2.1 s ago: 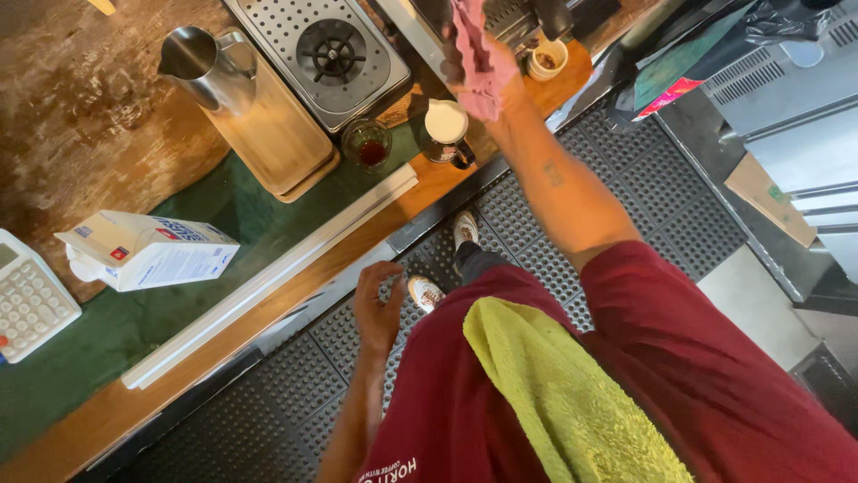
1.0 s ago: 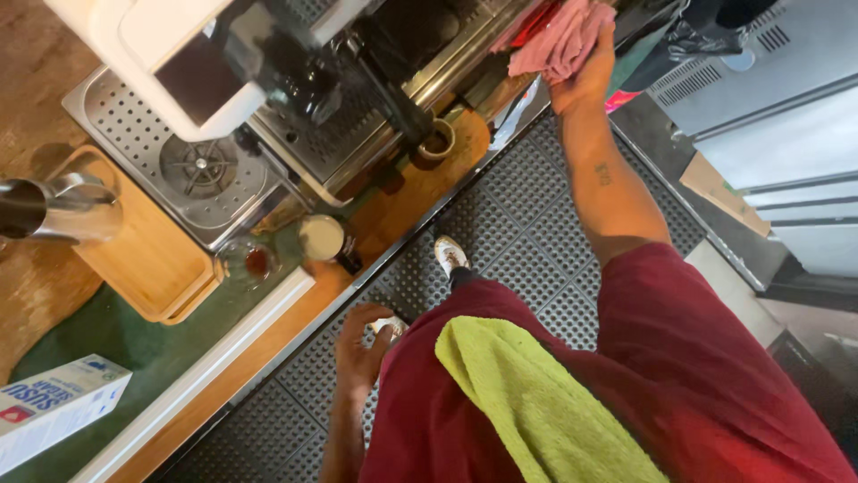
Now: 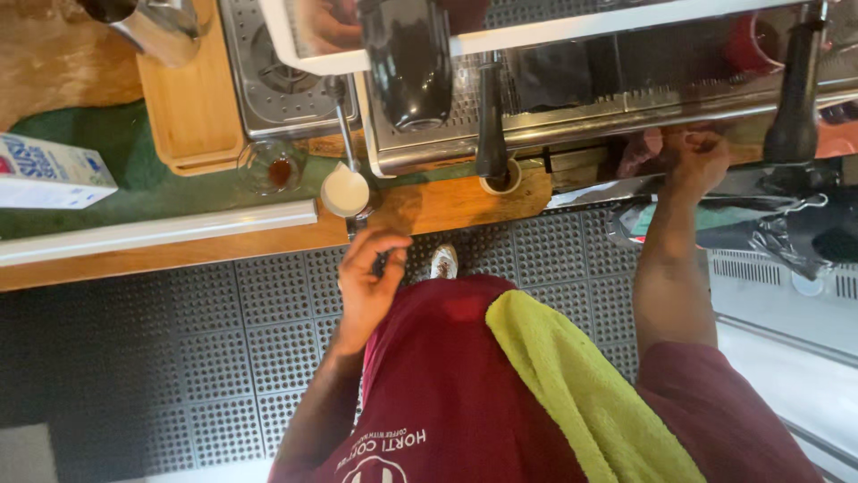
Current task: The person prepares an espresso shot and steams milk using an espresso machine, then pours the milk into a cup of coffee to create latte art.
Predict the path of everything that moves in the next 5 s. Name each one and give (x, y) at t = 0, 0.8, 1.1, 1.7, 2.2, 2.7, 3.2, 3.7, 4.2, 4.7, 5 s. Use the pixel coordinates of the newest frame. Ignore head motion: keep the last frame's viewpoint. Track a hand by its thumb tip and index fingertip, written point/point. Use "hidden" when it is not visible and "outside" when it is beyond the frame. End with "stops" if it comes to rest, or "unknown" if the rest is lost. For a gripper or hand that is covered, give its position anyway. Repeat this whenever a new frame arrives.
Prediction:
pink cloth: (650, 150) (640, 119) stops
iridescent steel pitcher with stickers: hidden hidden hidden hidden hidden hidden hidden hidden (153, 307) (56, 379) (57, 323)
small glass with brown liquid: (272, 168) (272, 168) (272, 168) (272, 168) (272, 168) (272, 168) (272, 168) (272, 168) (272, 168) (272, 168) (200, 129)
stainless steel fridge door: hidden hidden hidden hidden (215, 246) (255, 222) (265, 244) (296, 258) (268, 261) (265, 245) (265, 245)
steel steam wand: (345, 131) (395, 74) (434, 49) stops
left hand: (401, 255)/(406, 243) (402, 94)/(382, 76) (325, 174)/(324, 155) (299, 328)/(306, 324) (214, 394)/(221, 391) (193, 358)/(201, 358) (255, 192)/(258, 187) (259, 175)/(256, 166) (152, 337)/(163, 334) (61, 421)/(85, 413) (64, 376)/(91, 363)
right hand: (675, 125)/(696, 135) (673, 164)/(696, 153) (464, 158)/(413, 38) (557, 222)/(563, 245) (253, 276)/(279, 287) (174, 236)/(191, 210) (259, 297)/(271, 275) (293, 323)/(300, 297) (247, 335)/(246, 304) (221, 253)/(241, 239) (222, 130)/(260, 88)

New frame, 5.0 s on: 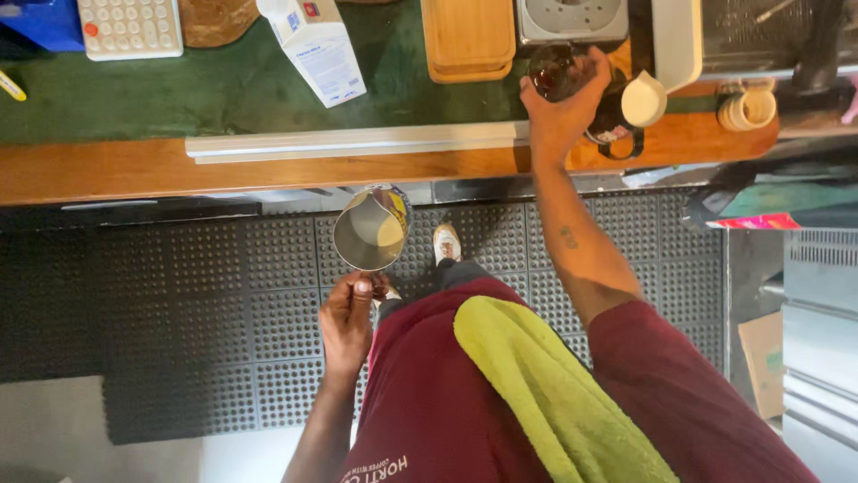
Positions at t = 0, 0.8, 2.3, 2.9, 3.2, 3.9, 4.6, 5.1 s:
black milk pitcher: (627, 109) (627, 109) (610, 136) (615, 129) (599, 141) (571, 156) stops
iridescent steel pitcher with stickers: (371, 229) (388, 182) (576, 90) (575, 87) stops
small glass with brown liquid: (556, 72) (408, 90) stops
left hand: (362, 281)/(373, 275) (380, 230)/(385, 226) (566, 126)/(565, 125) (565, 121)/(563, 124) (558, 121)/(557, 125) (523, 111)/(522, 112) (497, 117)/(499, 122) (497, 117)/(499, 122)
right hand: (523, 82)/(598, 48) (404, 116)/(435, 51) (674, 100)/(674, 113) (676, 89)/(672, 105) (670, 132)/(658, 140) (646, 157)/(634, 166) stops

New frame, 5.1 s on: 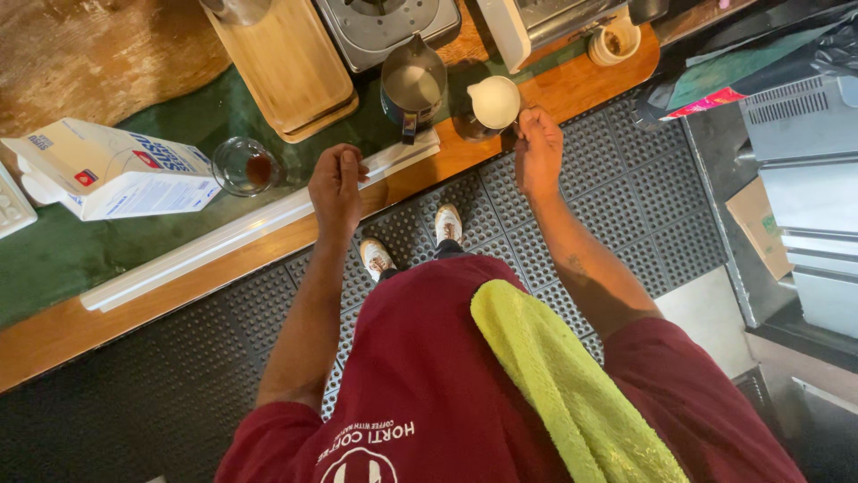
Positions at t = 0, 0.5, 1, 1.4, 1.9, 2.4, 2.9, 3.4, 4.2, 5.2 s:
black milk pitcher: (489, 107) (488, 109) (487, 105) (487, 105) (485, 105) (475, 103) (460, 108) (439, 89) (438, 88) (494, 104)
left hand: (349, 151)/(358, 151) (350, 150)/(359, 150) (350, 151)/(360, 151) (352, 151)/(360, 152) (352, 153)/(361, 154) (303, 99)/(301, 86) (344, 134)/(341, 125) (354, 143)/(351, 134) (354, 143)/(351, 134) (362, 148)/(363, 140)
right hand: (528, 114)/(525, 132) (526, 113)/(527, 132) (527, 113)/(524, 130) (531, 114)/(529, 133) (535, 113)/(532, 131) (530, 113)/(529, 131) (513, 121)/(510, 127) (502, 80)/(509, 82) (523, 76)/(516, 84) (530, 115)/(521, 129)

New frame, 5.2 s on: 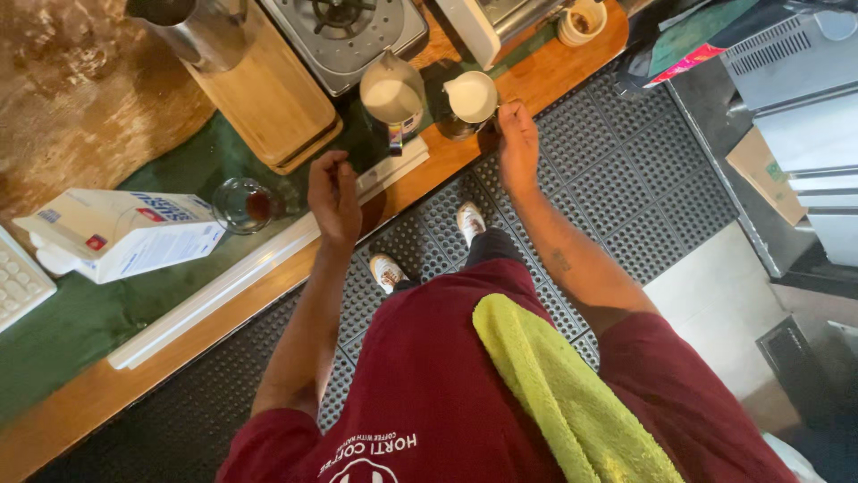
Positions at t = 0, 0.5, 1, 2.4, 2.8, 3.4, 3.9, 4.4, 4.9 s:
black milk pitcher: (466, 103) (460, 105) (460, 105) (460, 105) (450, 89) (445, 93) (463, 118) (440, 214) (447, 203)
red coffee cup: hidden hidden hidden (536, 134) (416, 213) (349, 247) (360, 226) (389, 224) (397, 220)
left hand: (346, 168)/(346, 159) (437, 247)/(428, 241) (489, 224)/(488, 212) (555, 187)/(487, 106) (386, 268)/(384, 162) (294, 272)/(333, 211) (309, 259)/(338, 189) (332, 260)/(351, 175) (353, 252)/(362, 175)
right hand: (506, 106)/(500, 121) outside outside (596, 144)/(613, 83) (478, 99)/(475, 93) (500, 91)/(495, 100) (526, 98)/(524, 84) (561, 174)/(558, 93) (504, 176)/(527, 119)

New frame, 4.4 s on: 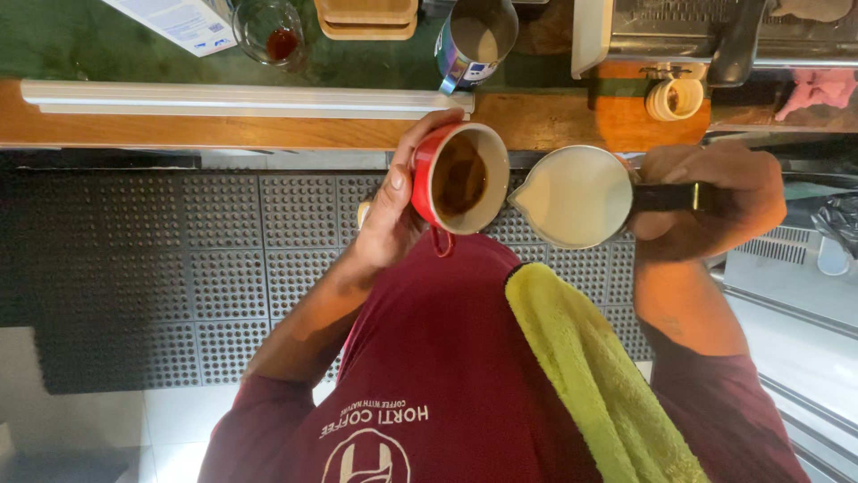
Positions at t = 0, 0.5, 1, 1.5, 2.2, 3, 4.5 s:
black milk pitcher: (579, 197) (570, 194) (584, 185) (594, 195) (604, 203) (616, 203) (619, 224)
red coffee cup: (460, 178) (469, 180) (477, 183) (490, 190) (494, 197) stops
left hand: (396, 174)/(450, 110) (420, 180)/(458, 118) (437, 178)/(469, 123) (451, 182)/(484, 132) (453, 183)/(489, 139) (439, 190)/(485, 152) (435, 181)/(486, 148)
right hand: (659, 238)/(691, 169) (591, 207)/(642, 172) (608, 210)/(662, 162) (614, 227)/(672, 171) (622, 231)/(688, 180) (628, 250)/(691, 191) (642, 249)/(710, 193)

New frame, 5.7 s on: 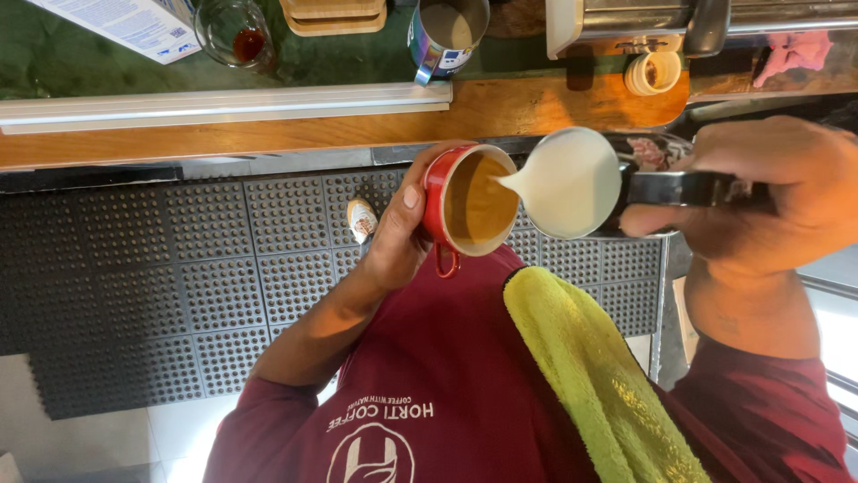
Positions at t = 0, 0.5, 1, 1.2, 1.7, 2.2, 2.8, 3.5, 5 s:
black milk pitcher: (587, 184) (595, 224) (673, 162) (665, 183) (592, 194) (577, 188) (553, 187) (552, 169) (556, 164)
red coffee cup: (472, 200) (476, 200) (469, 198) (468, 196) (466, 191) (466, 186) (457, 183) (446, 177) (448, 171)
left hand: (409, 188)/(468, 145) (410, 190)/(469, 145) (399, 188)/(464, 144) (398, 189)/(461, 140) (394, 184)/(456, 131) (395, 183)/(453, 130) (390, 184)/(447, 129) (375, 178)/(434, 120) (373, 173)/(438, 130)
right hand: (615, 247)/(678, 180) (644, 244)/(724, 188) (677, 199)/(733, 172) (695, 181)/(734, 169) (663, 154)/(692, 169) (588, 208)/(681, 167) (567, 206)/(630, 150) (574, 192)/(660, 133) (597, 208)/(673, 136)

